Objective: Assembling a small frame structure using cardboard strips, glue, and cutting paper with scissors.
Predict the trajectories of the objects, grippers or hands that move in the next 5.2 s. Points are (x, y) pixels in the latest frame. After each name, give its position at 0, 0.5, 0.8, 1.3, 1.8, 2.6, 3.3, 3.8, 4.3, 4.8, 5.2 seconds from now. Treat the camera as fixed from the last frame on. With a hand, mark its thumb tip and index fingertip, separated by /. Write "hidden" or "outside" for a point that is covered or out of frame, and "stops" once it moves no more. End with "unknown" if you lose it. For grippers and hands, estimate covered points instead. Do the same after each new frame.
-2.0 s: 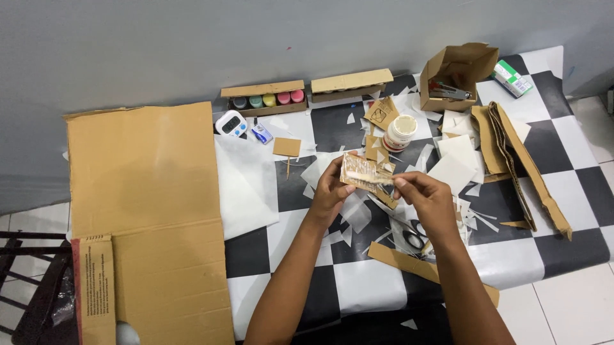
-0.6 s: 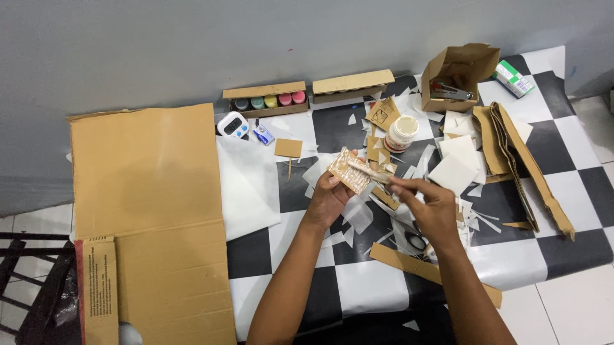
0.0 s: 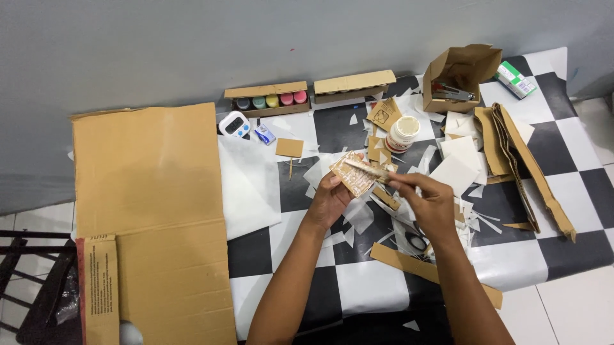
small cardboard square: (354, 173) (342, 170) (337, 166) (319, 155) (278, 153) (300, 150) (308, 158) (326, 162) (331, 168) stops
translucent white paper piece: (356, 205) (356, 205) (356, 205) (356, 205) (356, 205) (340, 183) (359, 177) (324, 163) stops
flat glue spreader stick: (368, 169) (418, 145) (422, 122) (407, 123) stops
left hand: (337, 175)/(357, 155) (322, 166)/(353, 155) (320, 163)/(349, 153) (294, 157)/(323, 145) (257, 159)/(282, 142) (281, 156)/(299, 138) (289, 160)/(310, 145) (311, 163)/(330, 155) (312, 163)/(334, 159) (308, 160)/(336, 154) (324, 158)/(338, 158)
right hand: (387, 184)/(388, 174) (432, 152)/(433, 149) (438, 122)/(437, 121) (414, 125)/(411, 117) (415, 132)/(411, 123) (347, 196)/(347, 175) (368, 182)/(376, 166) (343, 187)/(344, 175) (348, 180)/(343, 169) (340, 184)/(337, 166) (337, 184)/(339, 162)

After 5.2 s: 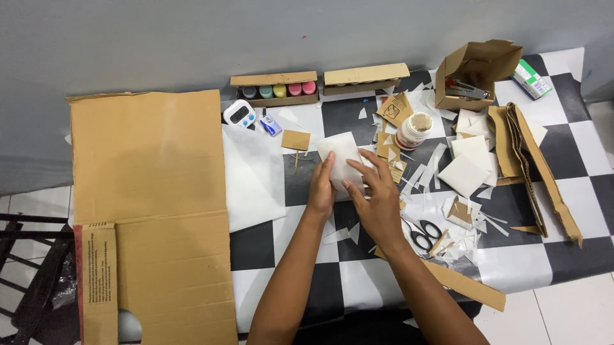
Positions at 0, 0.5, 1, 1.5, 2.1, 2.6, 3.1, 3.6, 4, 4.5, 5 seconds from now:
small cardboard square: (338, 158) (337, 156) (339, 156) (341, 157) (351, 161) (359, 172) (366, 176) (365, 175) (364, 165) (363, 169) (364, 170)
translucent white paper piece: (341, 163) (343, 175) (344, 176) (345, 176) (354, 179) (357, 193) (363, 198) (364, 197) (361, 187) (363, 191) (363, 193)
left hand: (331, 152)/(346, 152) (334, 144)/(346, 147) (332, 153)/(339, 155) (334, 153)/(342, 155) (343, 156)/(346, 160) (354, 164)/(353, 173) (355, 164)/(356, 180) (365, 165)/(359, 177) (366, 165)/(356, 177) (371, 170)/(360, 179) (371, 170)/(360, 185)
right hand: (345, 179)/(348, 158) (353, 186)/(363, 174) (352, 186)/(362, 176) (357, 175)/(367, 168) (362, 173)/(367, 169) (363, 171)/(365, 167) (373, 168)/(375, 170) (366, 174)/(372, 174) (364, 172)/(369, 170) (366, 174)/(371, 174) (369, 176)/(375, 176)

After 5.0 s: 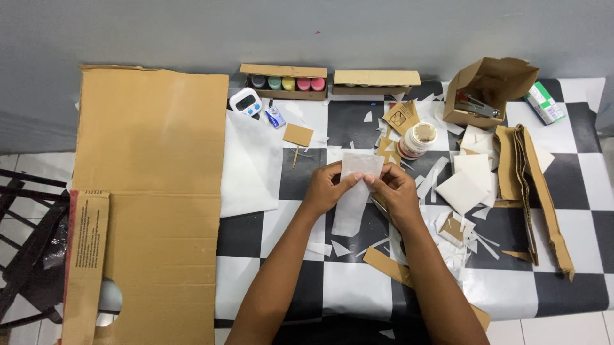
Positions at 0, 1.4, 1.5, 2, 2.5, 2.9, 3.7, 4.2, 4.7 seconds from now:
small cardboard square: (361, 171) (360, 171) (360, 173) (359, 176) (363, 177) (363, 175) (341, 152) (336, 146) (332, 147)
translucent white paper piece: (355, 193) (354, 192) (353, 194) (351, 197) (352, 197) (353, 196) (342, 172) (337, 167) (337, 168)
black-handled scissors: (413, 239) (413, 239) (413, 239) (413, 239) (413, 239) (413, 239) (413, 239) (411, 233) (411, 220)
left hand: (366, 171)/(354, 185) (368, 172)/(355, 183) (368, 174)/(354, 185) (368, 178)/(354, 188) (368, 183)/(349, 193) (358, 179)/(345, 189) (341, 161)/(333, 161) (343, 159)/(332, 151) (342, 156)/(334, 158)
right hand: (365, 177)/(371, 178) (366, 177)/(369, 178) (365, 178)/(368, 181) (368, 177)/(369, 180) (369, 170)/(372, 176) (369, 168)/(372, 168) (403, 255)/(409, 249) (417, 250)/(419, 238) (412, 249)/(412, 226)

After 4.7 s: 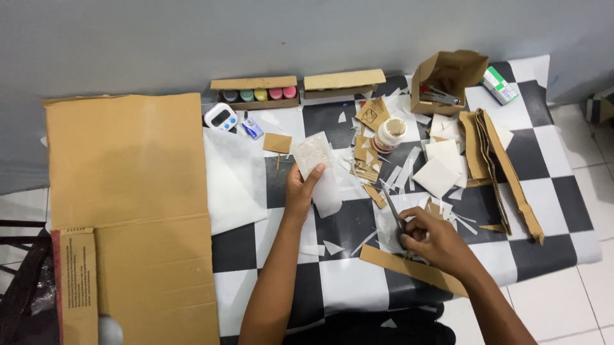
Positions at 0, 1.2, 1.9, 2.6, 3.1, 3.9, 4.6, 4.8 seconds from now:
small cardboard square: (312, 153) (317, 153) (315, 153) (319, 156) (322, 157) (326, 161) (332, 162) (319, 154)
translucent white paper piece: (319, 173) (324, 172) (322, 172) (325, 175) (327, 176) (329, 180) (334, 182) (330, 170)
black-handled scissors: (396, 217) (348, 189) (345, 187) (345, 184) (346, 182) (348, 183) (356, 177) (363, 172)
left hand: (323, 161)/(315, 164) (332, 164)/(320, 165) (330, 165)/(319, 166) (332, 166)/(324, 166) (331, 162)/(327, 167) (333, 167)/(330, 171) (338, 169)/(334, 174) (320, 162)/(324, 161)
right hand: (402, 240)/(398, 219) (346, 214)/(350, 183) (343, 209)/(344, 182) (339, 207)/(340, 179) (339, 203)/(342, 176) (339, 198)/(346, 171) (344, 189)/(351, 162) (347, 191)/(356, 162)

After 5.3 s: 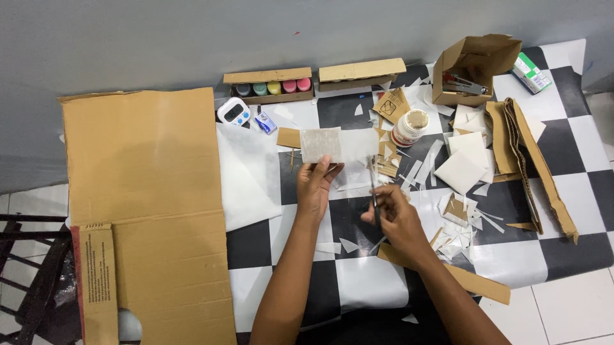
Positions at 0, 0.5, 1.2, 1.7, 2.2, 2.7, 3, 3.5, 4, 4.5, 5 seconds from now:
small cardboard square: (321, 146) (321, 153) (328, 155) (328, 155) (332, 158) (336, 159) (340, 162) (340, 160) (361, 171) (367, 174) (336, 166)
translucent white paper piece: (340, 145) (333, 151) (343, 152) (340, 152) (340, 156) (339, 158) (340, 162) (340, 160) (361, 171) (367, 174) (336, 166)
black-handled scissors: (374, 194) (359, 195) (363, 186) (363, 185) (365, 182) (368, 181) (369, 180) (385, 174) (396, 163) (403, 162) (380, 187)
left hand: (327, 161)/(326, 156) (335, 159)/(324, 152) (343, 163)/(332, 155) (344, 163)/(333, 154) (348, 166)/(339, 159) (355, 169)/(344, 162) (358, 172)/(347, 167) (347, 170)/(343, 165) (365, 173)/(356, 178) (363, 180)/(359, 180) (332, 162)/(328, 160)
right hand: (360, 216)/(370, 192) (351, 218)/(361, 200) (355, 209)/(364, 190) (357, 206)/(363, 189) (359, 205)/(365, 187) (359, 202)/(366, 185) (360, 200)/(368, 182) (368, 190)/(381, 167) (370, 185)/(382, 169) (376, 180)/(392, 163) (372, 215)/(378, 184)

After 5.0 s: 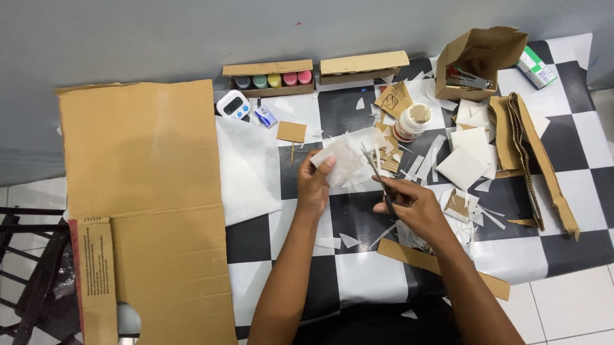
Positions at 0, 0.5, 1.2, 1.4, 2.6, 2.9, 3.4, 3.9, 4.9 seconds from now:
small cardboard square: (337, 162) (337, 163) (337, 163) (340, 163) (346, 167) (349, 169) (353, 170) (364, 175) (335, 158)
translucent white paper piece: (337, 162) (337, 163) (337, 163) (340, 163) (346, 167) (349, 169) hidden hidden hidden
black-handled scissors: (381, 183) (377, 184) (378, 182) (377, 180) (378, 178) (379, 177) (396, 179) (406, 161) (365, 189)
left hand: (332, 158)/(328, 156) (335, 159)/(328, 161) (335, 158)/(328, 161) (340, 160)/(332, 163) (344, 162)/(336, 164) (348, 166)/(340, 168) (355, 172)/(354, 168) (333, 169)/(332, 139) (350, 159)/(343, 161)
right hand: (373, 211)/(379, 180) (372, 213)/(375, 182) (375, 209)/(379, 181) (372, 207)/(376, 178) (373, 203)/(378, 174) (370, 201)/(378, 171) (372, 195)/(382, 164) (373, 172)/(384, 156) (354, 208)/(356, 181)

